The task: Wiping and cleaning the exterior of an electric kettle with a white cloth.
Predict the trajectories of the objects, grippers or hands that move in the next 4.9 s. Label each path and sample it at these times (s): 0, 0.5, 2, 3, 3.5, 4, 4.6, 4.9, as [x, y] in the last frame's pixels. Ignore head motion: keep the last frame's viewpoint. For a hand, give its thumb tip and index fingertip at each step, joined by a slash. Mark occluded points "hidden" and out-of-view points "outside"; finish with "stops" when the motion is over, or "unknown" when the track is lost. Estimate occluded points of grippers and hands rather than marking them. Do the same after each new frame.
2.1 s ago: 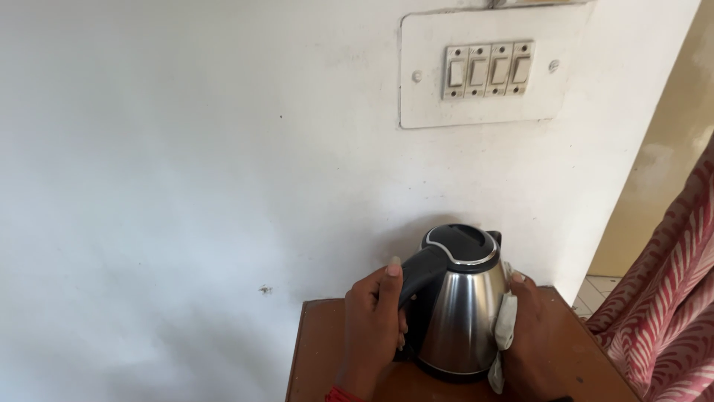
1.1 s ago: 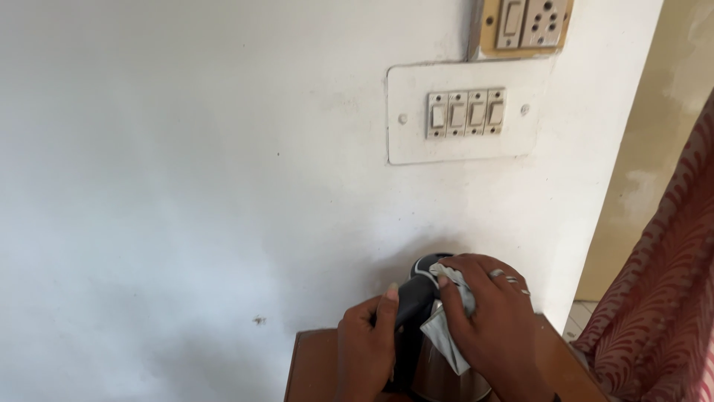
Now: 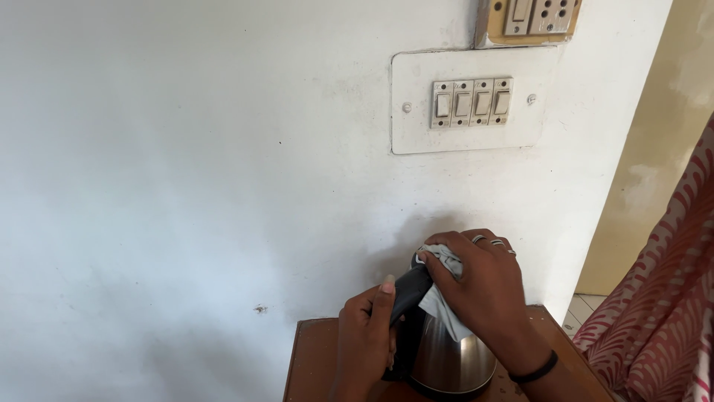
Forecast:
white cloth: [443, 293] [454, 285] [471, 326] [472, 317] hidden hidden [469, 310] [456, 297]
left hand: [388, 279]/[410, 309] [390, 278]/[407, 313] [388, 274]/[403, 319] [393, 276]/[406, 317] [385, 276]/[401, 318] [389, 283]/[401, 324] [391, 282]/[404, 322] [395, 281]/[407, 326]
right hand: [422, 259]/[431, 246] [439, 239]/[442, 238] [463, 306]/[490, 275] [466, 303]/[480, 266] unknown

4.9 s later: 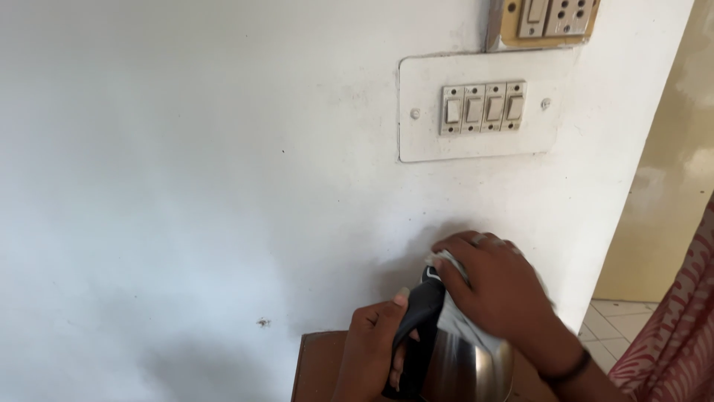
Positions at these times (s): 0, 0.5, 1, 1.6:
white cloth: [463, 310] [454, 312] [458, 296] [471, 295]
steel electric kettle with black handle: [457, 338] [444, 335] [445, 327] [443, 335]
right hand: [441, 263]/[438, 251] [453, 269]/[450, 245] [435, 322]/[426, 286] [424, 323]/[411, 288]

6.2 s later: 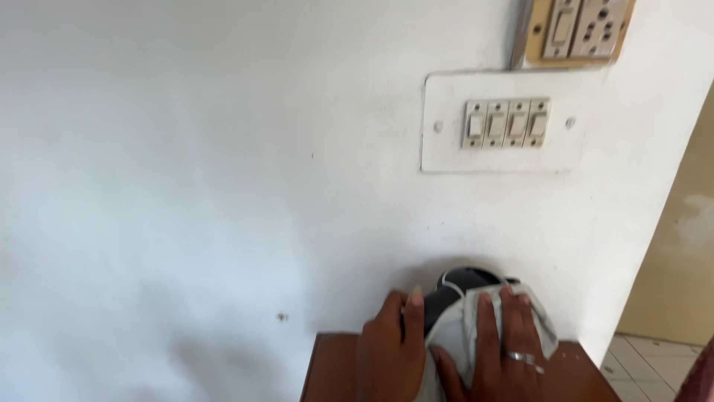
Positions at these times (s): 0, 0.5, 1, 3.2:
left hand: [415, 294]/[409, 311] [255, 322]/[220, 311] [419, 305]/[418, 334] [399, 300]/[406, 325]

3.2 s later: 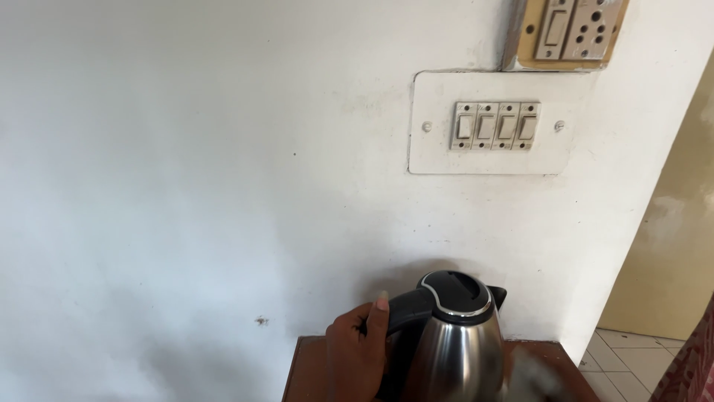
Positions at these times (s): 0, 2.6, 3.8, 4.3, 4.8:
white cloth: [531, 376] [465, 297] hidden hidden [449, 310]
steel electric kettle with black handle: [453, 342] [436, 354] [445, 343] [448, 343] [436, 348]
right hand: [619, 375]/[627, 351] [414, 349]/[432, 301] unknown

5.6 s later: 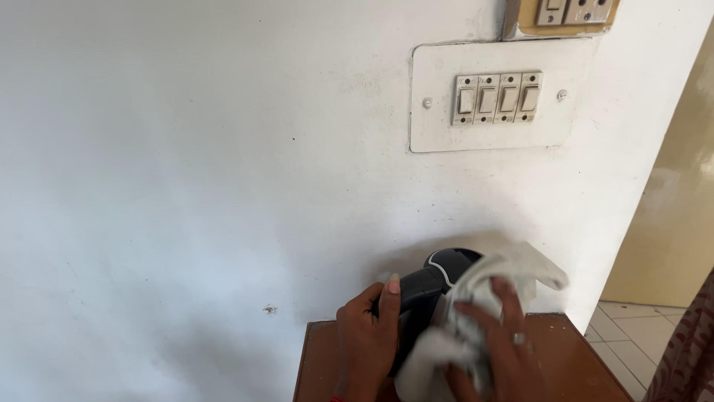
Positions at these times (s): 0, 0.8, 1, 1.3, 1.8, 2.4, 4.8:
white cloth: hidden [478, 305] [456, 318] [442, 324] [472, 333] [489, 323] [511, 336]
left hand: [392, 279]/[396, 311] [387, 282]/[398, 321] [377, 285]/[392, 322] [362, 288]/[377, 320] [396, 279]/[404, 332] [399, 282]/[405, 319] [417, 299]/[407, 313]

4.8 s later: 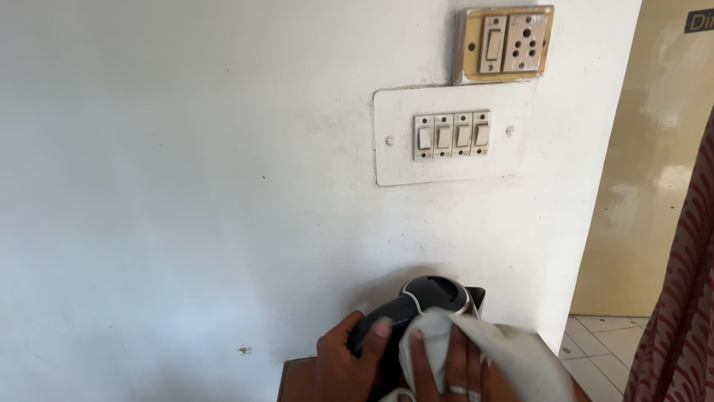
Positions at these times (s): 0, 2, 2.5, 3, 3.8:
white cloth: [480, 352] hidden [445, 310] [486, 351] [491, 346]
left hand: [390, 322]/[382, 337] [374, 327]/[380, 331] [370, 318]/[376, 322] [364, 317]/[366, 323] [363, 320]/[364, 326]

